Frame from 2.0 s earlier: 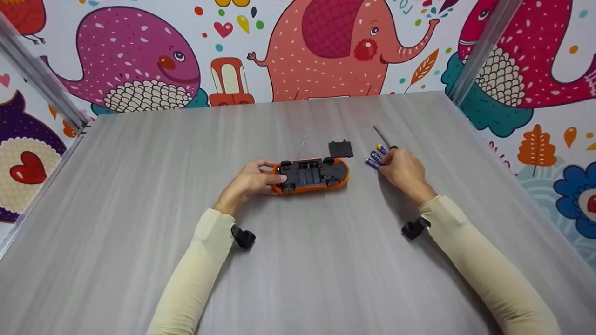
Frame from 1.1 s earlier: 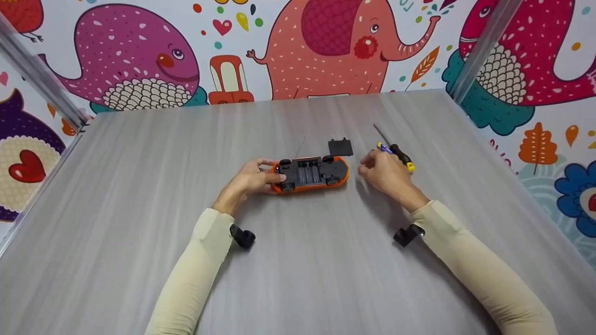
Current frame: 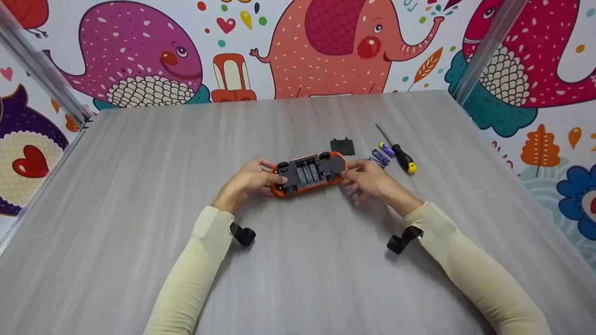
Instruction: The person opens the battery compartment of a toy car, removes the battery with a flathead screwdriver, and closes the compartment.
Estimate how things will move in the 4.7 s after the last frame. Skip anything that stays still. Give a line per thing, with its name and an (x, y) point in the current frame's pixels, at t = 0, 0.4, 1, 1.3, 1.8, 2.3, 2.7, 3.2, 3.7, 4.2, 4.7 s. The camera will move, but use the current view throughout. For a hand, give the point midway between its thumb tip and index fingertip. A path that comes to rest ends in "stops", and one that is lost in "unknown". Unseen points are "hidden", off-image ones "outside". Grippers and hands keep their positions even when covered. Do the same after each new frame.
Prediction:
orange toy car: (310, 174) (309, 173) (309, 168) (306, 167) (301, 168) stops
right hand: (344, 176) (337, 169) (335, 154) (329, 148) (319, 145) (314, 153) (310, 158) (321, 159) (343, 147) stops

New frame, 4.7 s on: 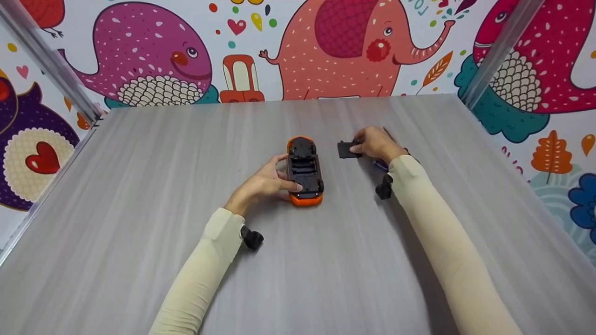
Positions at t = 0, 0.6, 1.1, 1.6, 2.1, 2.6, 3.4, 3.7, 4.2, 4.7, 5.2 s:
black battery compartment cover: (349, 150) (349, 151) (349, 152) (348, 152) (337, 143) (320, 150) (302, 164) stops
right hand: (352, 149) (351, 150) (352, 152) (356, 150) (344, 138) (325, 144) (307, 156) stops

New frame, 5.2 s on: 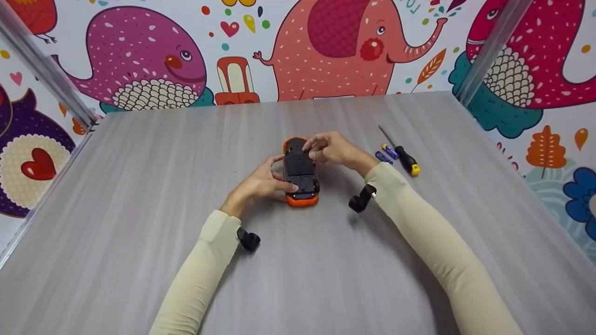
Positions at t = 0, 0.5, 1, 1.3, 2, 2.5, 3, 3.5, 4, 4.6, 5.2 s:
orange toy car: (301, 171) (300, 171) (301, 172) (300, 172) (300, 171) (300, 171) (300, 172) (301, 172) (301, 168) (300, 163) (300, 157)
left hand: (290, 176) (290, 177) (290, 177) (290, 176) (290, 177) (290, 176) (290, 176) (290, 176) (289, 175) (284, 163) (287, 160)

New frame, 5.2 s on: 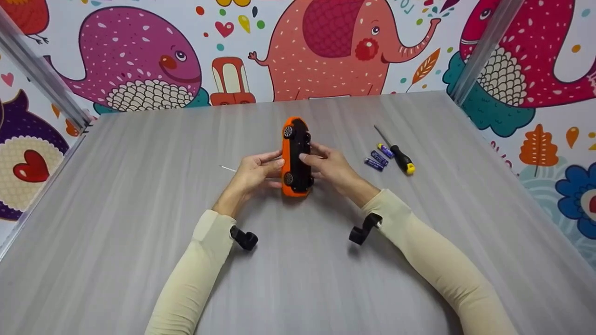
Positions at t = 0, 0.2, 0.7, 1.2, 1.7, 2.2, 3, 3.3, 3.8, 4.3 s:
orange toy car: (296, 157) (297, 157) (303, 152) (313, 142) (302, 148) (297, 145) (295, 148) (291, 152) (292, 160) (291, 166)
right hand: (304, 153) (300, 156) (306, 150) (316, 142) (302, 152) (304, 147) (310, 146) (306, 153) (306, 162) (305, 168)

